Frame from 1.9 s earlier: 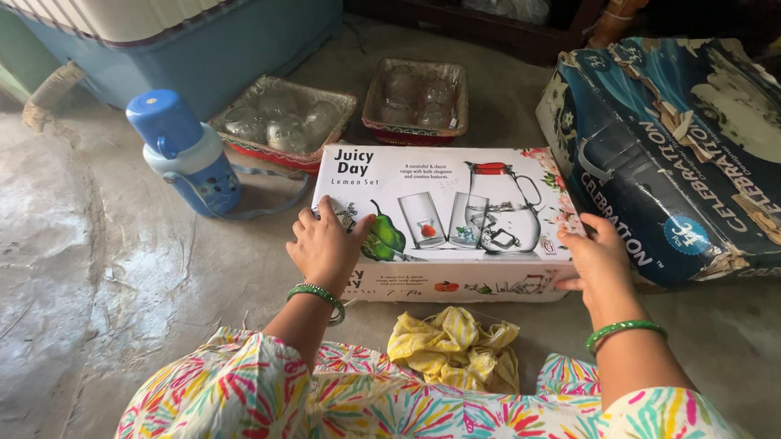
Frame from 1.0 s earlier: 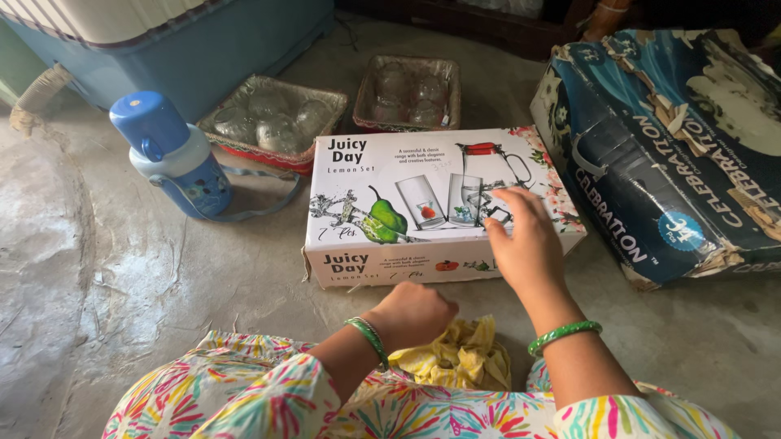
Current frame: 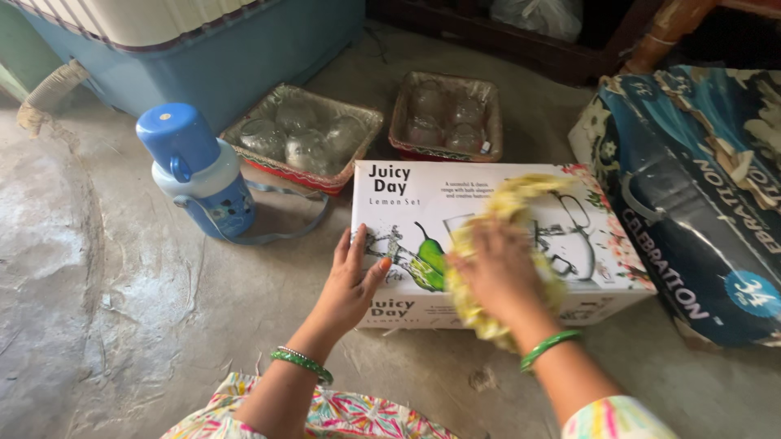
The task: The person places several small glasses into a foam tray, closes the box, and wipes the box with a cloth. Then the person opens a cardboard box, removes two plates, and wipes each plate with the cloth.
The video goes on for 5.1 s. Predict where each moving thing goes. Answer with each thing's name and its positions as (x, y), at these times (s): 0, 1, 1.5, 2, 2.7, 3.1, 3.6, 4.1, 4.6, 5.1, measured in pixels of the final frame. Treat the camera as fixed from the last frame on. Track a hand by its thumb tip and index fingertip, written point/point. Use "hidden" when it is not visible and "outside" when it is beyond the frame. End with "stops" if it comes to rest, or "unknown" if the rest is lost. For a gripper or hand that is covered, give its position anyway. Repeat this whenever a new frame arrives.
white Juicy Day box: (470, 240) (475, 237) (487, 234) (495, 234) (478, 236) (496, 234) (490, 233) (486, 229) (480, 243) (496, 230)
yellow cloth: (506, 256) (585, 260) (525, 260) (401, 264) (574, 256) (418, 229) (365, 222) (379, 278) (585, 266) (428, 223)
left hand: (384, 260)/(358, 226) (374, 251)/(353, 224) (376, 250)/(354, 223) (367, 249)/(360, 232) (365, 249)/(359, 230) (361, 253)/(356, 232) (333, 249)/(314, 238) (343, 241)/(309, 218) (399, 277)/(389, 249) (385, 227)/(384, 218)
right hand: (452, 256)/(478, 222) (573, 200)/(613, 189) (488, 262)/(519, 235) (389, 279)/(400, 249) (552, 214)/(585, 199) (383, 213)/(407, 182) (333, 224)/(353, 215) (374, 282)/(358, 244) (590, 324)/(587, 255) (401, 231)/(401, 200)

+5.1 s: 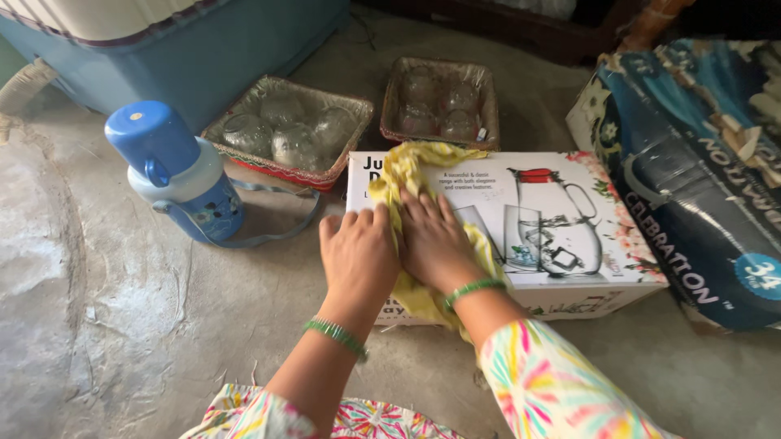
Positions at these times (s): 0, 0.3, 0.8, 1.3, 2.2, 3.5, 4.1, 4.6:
white Juicy Day box: (500, 232) (500, 228) (479, 241) (477, 245) (478, 223) (480, 151) (488, 161) (488, 161)
yellow cloth: (427, 226) (416, 206) (535, 216) (586, 293) (553, 255) (535, 181) (490, 254) (281, 317)
left hand: (382, 232)/(381, 221) (403, 193)/(374, 170) (426, 211)/(400, 182) (417, 211)/(396, 183) (418, 290)/(437, 219) (419, 177)/(431, 137) (382, 283)/(402, 210) (261, 261)/(262, 225)
right hand: (399, 234)/(398, 201) (392, 188)/(399, 167) (516, 160)/(548, 154) (616, 236)/(630, 270) (525, 278)/(540, 233) (515, 191)/(524, 159) (504, 250)/(486, 236) (324, 302)/(314, 225)

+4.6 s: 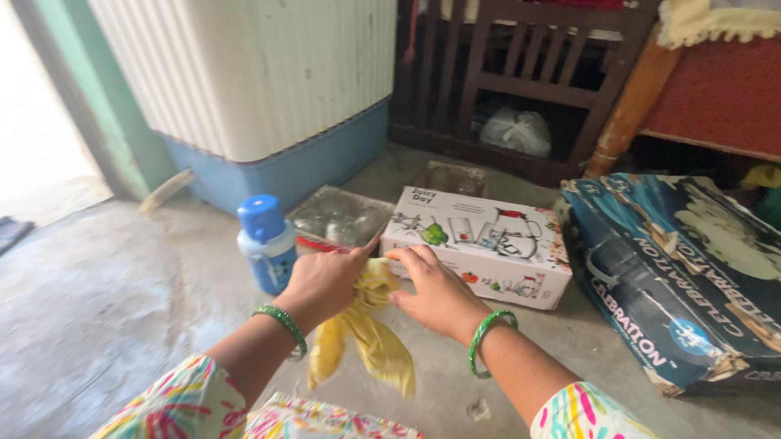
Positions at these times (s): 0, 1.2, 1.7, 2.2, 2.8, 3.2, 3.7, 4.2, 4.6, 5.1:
dark blue Celebration cardboard box: (671, 287) (671, 287) (671, 287) (671, 287) (712, 307) (718, 307) (696, 307) (700, 304) (694, 300) (679, 294)
left hand: (353, 287)/(354, 267) (572, 184)/(585, 148) (533, 219)/(553, 174) (596, 301)/(610, 279) (682, 332)/(679, 292) (648, 315)/(648, 296) (641, 320)/(642, 316) (713, 352)/(707, 313) outside outside
right hand: (394, 298)/(391, 259) outside (711, 242)/(713, 223) (764, 357)/(773, 332) (778, 389)/outside outside outside outside outside outside

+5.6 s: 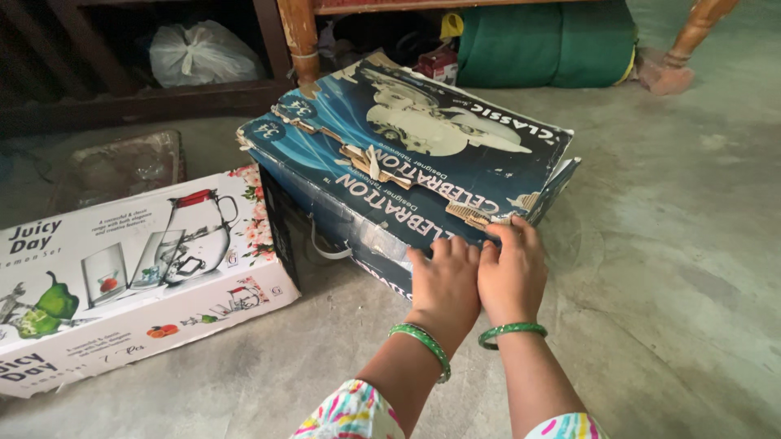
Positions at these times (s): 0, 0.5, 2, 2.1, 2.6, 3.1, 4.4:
dark blue Celebration cardboard box: (409, 183) (411, 177) (408, 186) (405, 188) (392, 186) (395, 208) (392, 186)
torn blue printed cardboard lid piece: (430, 132) (430, 132) (430, 132) (430, 132) (427, 141) (418, 131) (579, 172)
left hand: (469, 281)/(464, 255) (466, 271)/(464, 244) (339, 288)/(335, 256) (342, 296)/(340, 251) (344, 303)/(341, 274) (351, 301)/(346, 273) (353, 295)/(347, 246)
right hand: (488, 244)/(491, 230) (477, 258)/(474, 246) (366, 259)/(408, 223) (366, 261)/(402, 219) (445, 190)/(486, 189) (456, 184)/(452, 193) (554, 197)/(582, 188)

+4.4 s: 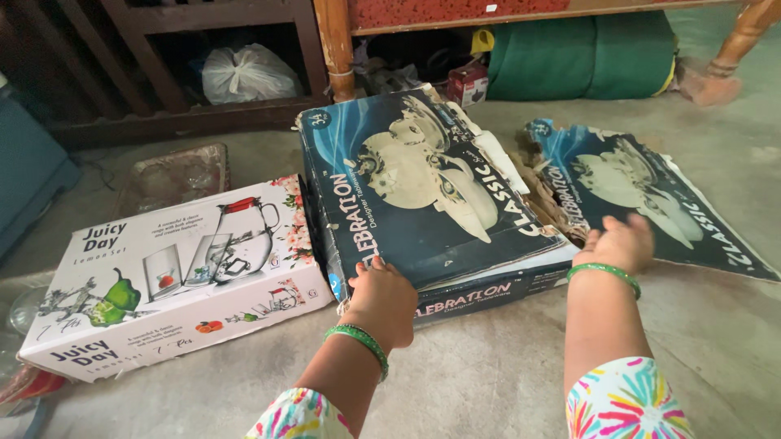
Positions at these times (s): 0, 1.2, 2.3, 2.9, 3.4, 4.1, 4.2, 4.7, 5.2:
dark blue Celebration cardboard box: (433, 207) (432, 211) (409, 218) (391, 214) (398, 215) (394, 227) (396, 226) (378, 213) (391, 212)
torn blue printed cardboard lid piece: (635, 195) (607, 213) stops
left hand: (390, 318)/(385, 266) (421, 300)/(379, 267) (245, 280)/(270, 294) (244, 259)/(262, 313) (356, 261)/(343, 247) (334, 257)/(316, 223) (340, 266)/(314, 221) (317, 256)/(285, 220) (337, 255)/(302, 221)
right hand: (607, 223)/(639, 214) (517, 205)/(522, 204) (414, 308)/(414, 258) (404, 305)/(403, 308) (392, 322)/(399, 299) (350, 308)/(346, 257) (370, 336)/(365, 256) (421, 288)/(459, 230) (461, 268)/(431, 273)

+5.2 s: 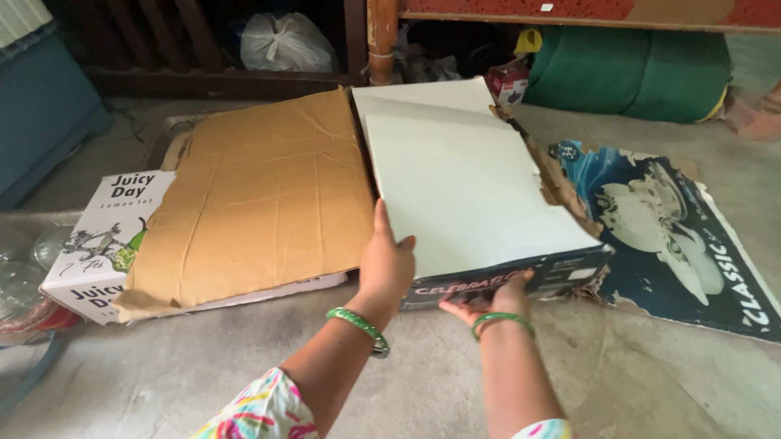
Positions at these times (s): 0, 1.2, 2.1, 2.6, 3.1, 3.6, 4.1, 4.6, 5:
dark blue Celebration cardboard box: (464, 201) (446, 218) (476, 210) (483, 198) (491, 192) (499, 192) (490, 180) (491, 187) (502, 202)
left hand: (409, 238)/(374, 198) (469, 342)/(511, 322) (451, 283)/(468, 276) (424, 197)/(416, 186) (449, 164)/(450, 165) outside (446, 234)/(430, 224) (462, 312)/(456, 274) (463, 291)/(459, 289)
right hand: (527, 268)/(487, 270) (466, 238)/(494, 205) (491, 249)/(499, 225) (480, 215)/(489, 189) (451, 227)/(457, 220) (466, 232)/(478, 219) (472, 215)/(471, 219) (490, 272)/(501, 278) (503, 287)/(520, 300)

